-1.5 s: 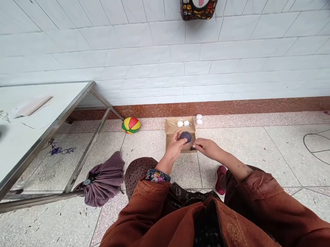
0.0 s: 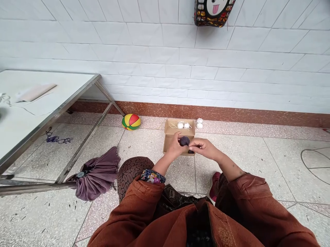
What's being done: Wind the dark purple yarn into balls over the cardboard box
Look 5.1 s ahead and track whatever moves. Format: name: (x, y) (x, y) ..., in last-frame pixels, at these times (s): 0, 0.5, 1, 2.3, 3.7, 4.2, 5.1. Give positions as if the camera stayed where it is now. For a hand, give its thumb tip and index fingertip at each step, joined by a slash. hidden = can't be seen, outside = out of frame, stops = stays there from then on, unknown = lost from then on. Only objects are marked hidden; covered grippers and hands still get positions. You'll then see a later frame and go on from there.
large dark purple yarn ball: (185, 141) (182, 139) (189, 143) (191, 150) (183, 144) (184, 141) (190, 142)
left hand: (189, 147)/(183, 132) (185, 142)/(181, 132) (190, 148)/(187, 131) (191, 155)/(191, 138) (187, 148)/(186, 140) (184, 143)/(183, 138) (189, 147)/(189, 139)
right hand: (189, 148)/(189, 150) (189, 148)/(190, 151) (191, 139)/(192, 142) (190, 141)/(190, 143) (188, 149)/(188, 150) (191, 143)/(191, 146) (192, 140)/(190, 143)

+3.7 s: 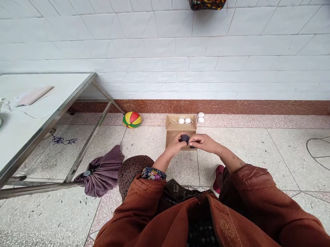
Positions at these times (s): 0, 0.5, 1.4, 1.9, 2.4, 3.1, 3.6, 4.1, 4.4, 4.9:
large dark purple yarn ball: (185, 139) (185, 137) (191, 138) (185, 139) (186, 136) (193, 143) (186, 140) (185, 136) stops
left hand: (188, 144)/(187, 135) (185, 139)/(184, 133) (190, 142)/(190, 135) (190, 143)/(185, 134) (188, 139)/(186, 132) (193, 147)/(192, 131) (190, 145)/(188, 136) (186, 138)/(182, 129) (188, 142)/(183, 131) (187, 139)/(186, 129)
right hand: (190, 144)/(189, 145) (192, 138)/(192, 141) (193, 135)/(192, 138) (190, 142)/(190, 145) (190, 141)/(190, 143) (191, 134)/(192, 137) (192, 137)/(191, 140) (189, 142)/(188, 144) (190, 140)/(190, 143) (191, 140)/(189, 141)

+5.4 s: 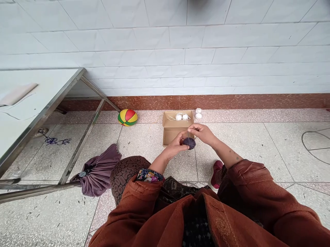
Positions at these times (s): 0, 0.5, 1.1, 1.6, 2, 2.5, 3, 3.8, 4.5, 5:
large dark purple yarn ball: (189, 143) (178, 134) (185, 136) (187, 142) (181, 136) (187, 142) (178, 134) (187, 143) (174, 130) (178, 134)
left hand: (190, 147)/(189, 132) (180, 136)/(177, 128) (184, 139)/(184, 128) (188, 144)/(187, 132) (182, 139)/(183, 130) (188, 143)/(187, 131) (177, 134)/(180, 128) (187, 144)/(186, 129) (177, 132)/(174, 126) (178, 137)/(179, 124)
right hand: (188, 130)/(188, 132) (183, 146)/(184, 149) (186, 135)/(186, 137) (186, 133)/(186, 136) (186, 136)/(187, 139) (186, 134)/(187, 136) (184, 135)/(185, 139) (186, 131)/(187, 133) (182, 146)/(183, 149) (183, 127)/(184, 132)

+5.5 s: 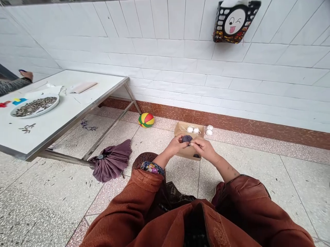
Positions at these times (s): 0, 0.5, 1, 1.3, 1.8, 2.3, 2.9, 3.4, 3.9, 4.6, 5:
large dark purple yarn ball: (187, 139) (187, 141) (192, 147) (189, 139) (190, 145) (185, 127) (196, 135) (197, 136) (194, 137) (190, 131) (196, 132)
left hand: (190, 144)/(189, 138) (187, 141)/(186, 137) (193, 151)/(192, 144) (188, 141)/(187, 136) (192, 148)/(191, 142) (187, 127)/(184, 124) (195, 136)/(196, 131) (195, 138)/(197, 131) (195, 141)/(194, 134) (192, 134)/(190, 128) (195, 134)/(196, 126)
right hand: (191, 144)/(190, 146) (188, 148)/(187, 150) (196, 138)/(197, 141) (191, 144)/(191, 147) (196, 138)/(195, 141) (188, 148)/(188, 150) (201, 131)/(200, 135) (201, 131)/(200, 135) (198, 135)/(198, 137) (194, 140)/(192, 143) (198, 136)/(197, 139)

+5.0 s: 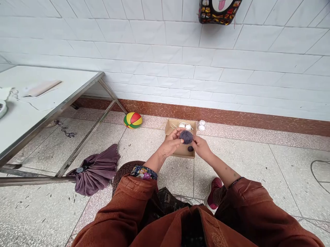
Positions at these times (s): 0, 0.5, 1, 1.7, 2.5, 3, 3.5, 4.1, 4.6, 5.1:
large dark purple yarn ball: (186, 137) (188, 143) (179, 133) (186, 137) (186, 138) (186, 141) (181, 135) (184, 140) (187, 143) (191, 145)
left hand: (185, 141)/(186, 130) (188, 147)/(188, 135) (181, 136)/(177, 127) (186, 142)/(184, 128) (185, 143)/(185, 128) (187, 146)/(186, 131) (182, 137)/(183, 130) (182, 138)/(187, 134) (185, 141)/(190, 133) (188, 145)/(192, 133)
right hand: (189, 139)/(188, 143) (193, 133)/(192, 136) (179, 152)/(180, 155) (188, 139)/(188, 143) (188, 139)/(187, 142) (190, 137)/(189, 140) (185, 144)/(185, 147) (186, 142)/(187, 145) (188, 138)/(192, 141) (192, 133)/(193, 135)

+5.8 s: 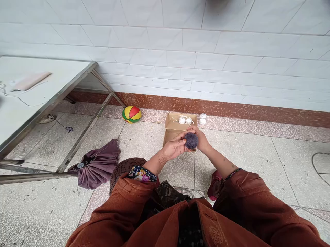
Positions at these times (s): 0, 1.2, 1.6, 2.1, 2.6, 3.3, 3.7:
large dark purple yarn ball: (191, 141) (186, 134) (182, 134) (190, 138) (184, 136) (181, 131) (191, 142)
left hand: (187, 141)/(194, 133) (186, 138)/(185, 127) (185, 139)/(179, 126) (188, 140)/(189, 126) (187, 141)/(182, 125) (183, 134)/(177, 121) (190, 148)/(191, 127)
right hand: (187, 137)/(187, 132) (189, 134)/(189, 137) (188, 135)/(188, 138) (188, 137)/(186, 137) (190, 135)/(190, 138) (184, 142)/(186, 146) (191, 130)/(192, 133)

